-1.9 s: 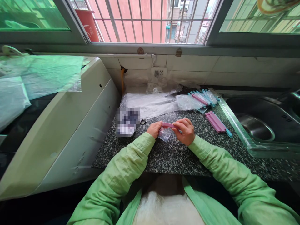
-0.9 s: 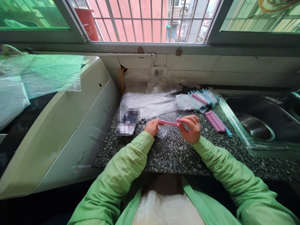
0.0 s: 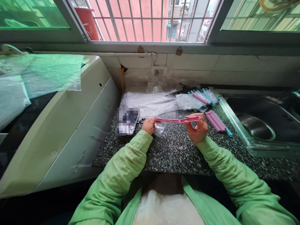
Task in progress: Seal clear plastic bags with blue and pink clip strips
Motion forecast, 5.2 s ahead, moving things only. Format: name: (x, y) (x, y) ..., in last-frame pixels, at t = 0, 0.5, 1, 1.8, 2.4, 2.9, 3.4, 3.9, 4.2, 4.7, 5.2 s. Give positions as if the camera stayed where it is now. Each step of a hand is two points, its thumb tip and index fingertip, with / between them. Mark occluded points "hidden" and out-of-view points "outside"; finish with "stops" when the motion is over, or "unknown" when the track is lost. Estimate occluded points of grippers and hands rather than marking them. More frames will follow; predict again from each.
pink clip strip: (178, 121) (179, 121) (178, 121) (172, 123) (170, 124) (167, 122) (166, 121) (165, 120) (164, 121) stops
left hand: (157, 114)/(159, 123) (156, 114)/(158, 123) (158, 115)/(160, 121) (163, 121)/(163, 122) (162, 120)/(160, 124) (165, 121)/(162, 127) (165, 122)/(162, 128) (167, 122)/(165, 128) (168, 122)/(166, 125) (168, 123)/(166, 124) (166, 122)/(163, 128)
right hand: (185, 121)/(186, 119) (183, 121)/(184, 120) (180, 123)/(179, 122) (174, 125)/(175, 123) (176, 125)/(175, 123) (175, 125)/(174, 122) (174, 126)/(173, 123) stops

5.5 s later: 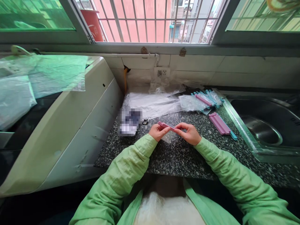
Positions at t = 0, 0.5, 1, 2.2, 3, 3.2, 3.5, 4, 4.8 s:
pink clip strip: (168, 127) (170, 127) (170, 127) (207, 95) (205, 97) stops
small clear plastic bag: (167, 136) (168, 135) (169, 135) (203, 103) hidden hidden hidden hidden hidden
small clear plastic bag: hidden hidden hidden hidden hidden hidden (161, 89) (162, 86) (173, 124)
left hand: (173, 128)/(169, 132) (170, 124)/(167, 126) (170, 123)/(166, 127) (202, 96)/(199, 98) (171, 89)/(170, 90) (156, 90)/(156, 90) (158, 90)/(156, 92) (163, 88)/(162, 90) (167, 129)/(164, 130)
right hand: (174, 129)/(175, 130) (175, 129)/(176, 130) (175, 129)/(176, 130) (210, 98)/(212, 99) (187, 93)/(189, 93) (168, 93)/(169, 91) (163, 92)/(164, 89) (164, 89)/(165, 89) (181, 122)/(179, 118)

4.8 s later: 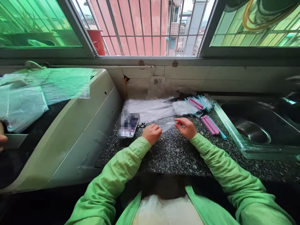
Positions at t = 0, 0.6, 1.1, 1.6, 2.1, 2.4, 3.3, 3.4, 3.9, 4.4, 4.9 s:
left hand: (162, 131)/(160, 133) (160, 129)/(159, 131) (158, 127)/(157, 128) (156, 124)/(154, 127) (160, 129)/(157, 130) (159, 127)/(156, 129) (158, 125)/(155, 127) (158, 125)/(155, 127) (156, 123)/(153, 126) (156, 125)/(156, 127) (159, 127)/(157, 129)
right hand: (175, 124)/(173, 121) (174, 125)/(174, 125) (172, 127)/(172, 128) (172, 127)/(173, 129) (174, 126)/(174, 127) (174, 125)/(175, 127) (174, 126)/(174, 127) (174, 126)/(174, 127) (170, 131)/(171, 130) (176, 125)/(174, 126) (177, 123)/(176, 124)

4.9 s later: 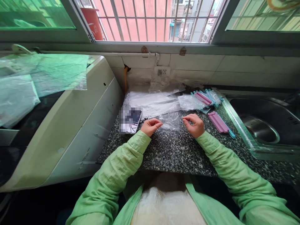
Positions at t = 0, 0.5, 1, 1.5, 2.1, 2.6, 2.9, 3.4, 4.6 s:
small clear plastic bag: (170, 122) (172, 123) (170, 124) (169, 122) (169, 123) (168, 123) (167, 123) (168, 128) (172, 135)
left hand: (164, 124)/(162, 125) (166, 127)/(165, 128) (164, 123)/(163, 125) (161, 120)/(159, 122) (161, 121)/(159, 122) (160, 118)/(156, 121) (159, 118)/(155, 120) (162, 122)/(159, 123) (170, 128)/(165, 129)
right hand: (183, 119)/(182, 120) (181, 121)/(181, 122) (180, 123)/(180, 125) (180, 124)/(179, 126) (180, 124)/(181, 127) (177, 126)/(179, 127) (176, 126)/(178, 129) (177, 125)/(178, 128) (174, 125)/(175, 128)

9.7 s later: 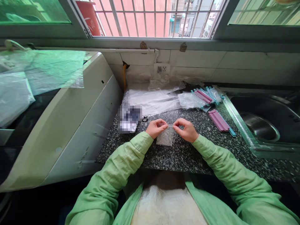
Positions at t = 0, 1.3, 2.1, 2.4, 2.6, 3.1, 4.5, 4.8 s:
small clear plastic bag: (165, 136) (167, 136) (169, 133) (166, 130) (165, 130) (163, 129) (162, 133) (162, 134)
pink clip strip: hidden hidden hidden hidden (216, 120) (213, 120) (166, 121) (165, 122)
left hand: (171, 126)/(166, 127) (170, 125)/(166, 126) (171, 127)/(167, 127) (167, 124)/(164, 125) (167, 123)/(163, 124) (164, 122)/(160, 125) (165, 122)/(165, 124) (164, 124)/(165, 124)
right hand: (174, 126)/(175, 129) (173, 126)/(175, 128) (174, 125)/(175, 127) (207, 117)/(207, 117) (221, 122)/(224, 121) (219, 123)/(221, 124) (172, 124)/(174, 125) (170, 126)/(172, 126)

